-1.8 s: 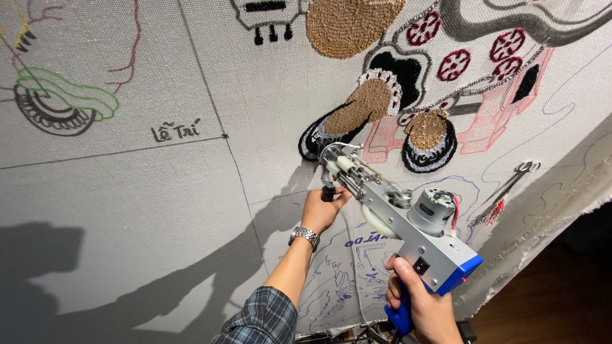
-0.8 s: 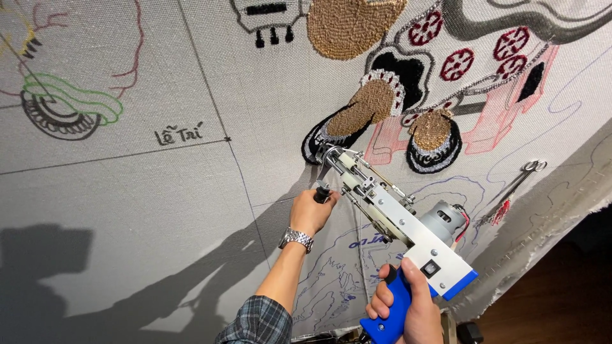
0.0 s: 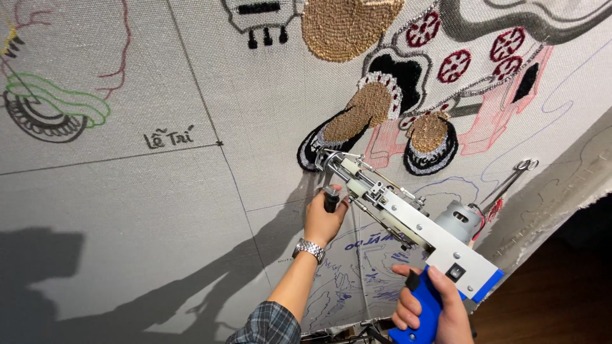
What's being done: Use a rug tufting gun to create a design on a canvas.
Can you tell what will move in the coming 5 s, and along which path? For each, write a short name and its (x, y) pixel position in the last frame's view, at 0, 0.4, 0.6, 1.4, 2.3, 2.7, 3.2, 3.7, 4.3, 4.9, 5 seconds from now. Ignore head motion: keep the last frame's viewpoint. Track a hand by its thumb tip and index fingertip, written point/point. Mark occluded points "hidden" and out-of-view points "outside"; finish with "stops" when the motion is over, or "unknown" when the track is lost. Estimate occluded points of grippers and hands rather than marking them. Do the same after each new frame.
blue and silver tufting gun: (419, 229) (453, 234) (467, 237) (474, 243) (449, 240) (438, 234) (403, 228) (401, 226) (402, 225) stops
left hand: (349, 199)/(340, 190) (376, 210)/(375, 203) (385, 206)/(384, 204) (340, 173)/(346, 175) (381, 221)/(374, 212) (376, 217)/(369, 210) (353, 203)/(348, 201) (331, 194)/(322, 203) (332, 191)/(322, 204) (333, 189)/(324, 198) (334, 188)/(325, 198)
right hand: (435, 269)/(396, 270) (485, 285)/(438, 274) (500, 288)/(448, 273) (503, 300)/(456, 283) (477, 294)/(433, 280) (461, 286)/(422, 275) (399, 279)/(393, 275) (396, 269)/(380, 276) (398, 266)/(381, 276) (400, 264)/(385, 274) (401, 264)/(383, 272)

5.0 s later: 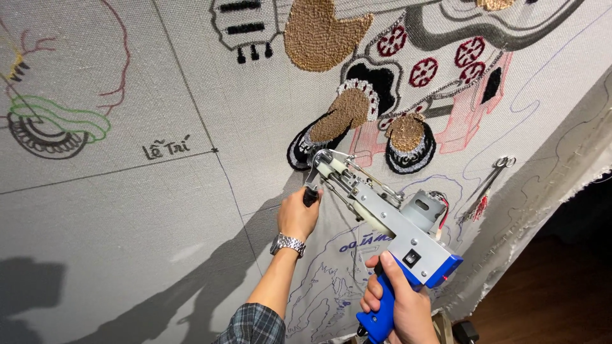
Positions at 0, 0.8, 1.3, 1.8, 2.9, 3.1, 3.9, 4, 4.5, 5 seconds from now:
blue and silver tufting gun: (388, 217) (385, 221) (387, 219) (439, 226) (476, 237) (471, 236) (449, 236) (448, 234) (439, 229) (433, 223)
left hand: (322, 190)/(314, 200) (324, 190)/(319, 193) (325, 188)/(321, 190) (369, 205)/(363, 193) (345, 179)/(355, 180) (320, 161)/(333, 164) (379, 224)/(371, 210) (376, 220)/(374, 217) (370, 221)/(365, 226) (367, 218)/(359, 222)
right hand: (386, 254)/(371, 263) (376, 263)/(370, 270) (380, 261)/(373, 268) (458, 275)/(425, 265) (500, 291)/(463, 272) (496, 289)/(462, 272) (473, 289)/(437, 276) (470, 289)/(435, 276) (462, 279)/(428, 272) (455, 273)/(421, 268)

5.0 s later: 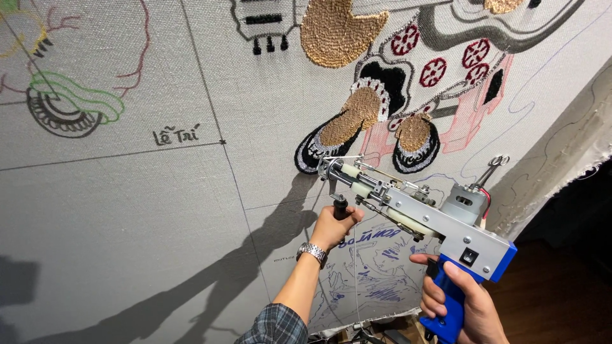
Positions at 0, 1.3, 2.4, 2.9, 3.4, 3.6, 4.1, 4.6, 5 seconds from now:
blue and silver tufting gun: (427, 218) (379, 216) (381, 213) (383, 213) (382, 215) (383, 215) (384, 213) (423, 226) (463, 229)
left hand: (362, 214)/(355, 218) (310, 193)/(301, 195) (301, 192)/(297, 193) (304, 195)/(300, 195) (307, 197)/(304, 191) (307, 195)/(304, 191) (309, 193)/(305, 190) (360, 207)/(353, 197) (383, 208)/(383, 209)
right hand: (447, 263)/(414, 260) (362, 258)/(352, 255) (369, 252)/(358, 256) (371, 255)/(361, 257) (369, 257)/(363, 261) (369, 256)/(363, 260) (372, 256)/(367, 259) (429, 278)/(407, 261) (481, 287)/(457, 267)

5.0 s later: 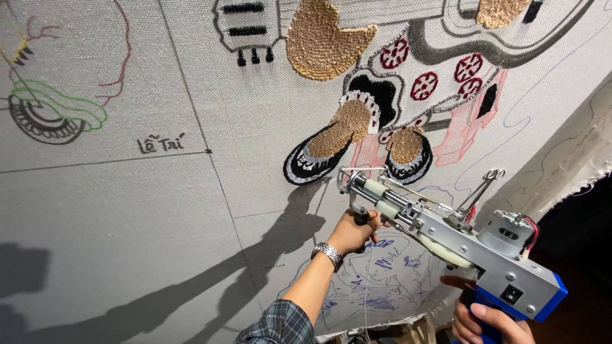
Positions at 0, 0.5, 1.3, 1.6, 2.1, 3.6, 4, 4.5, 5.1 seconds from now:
blue and silver tufting gun: (461, 245) (490, 249) (468, 240) (466, 239) (445, 253) (179, 232) (228, 232) (262, 231) (365, 227)
white yarn strand: (367, 285) (367, 285) (367, 285) (367, 285) (367, 285) (298, 300) (428, 268) outside outside
left hand: (380, 219)/(381, 220) (312, 156)/(326, 161) (324, 178)/(316, 182) (302, 158)/(295, 167) (352, 231)/(339, 210) (143, 271)/(155, 266) (188, 270)/(200, 267) (213, 265)/(223, 265) (286, 247)/(291, 248)
right hand: (478, 306)/(454, 283) (506, 314)/(476, 284) (487, 309)/(462, 277) (487, 312)/(461, 279) (478, 308)/(439, 281) (518, 307)/(511, 312) (515, 72)/(485, 78) (359, 262)/(337, 237) (403, 252)/(376, 266)

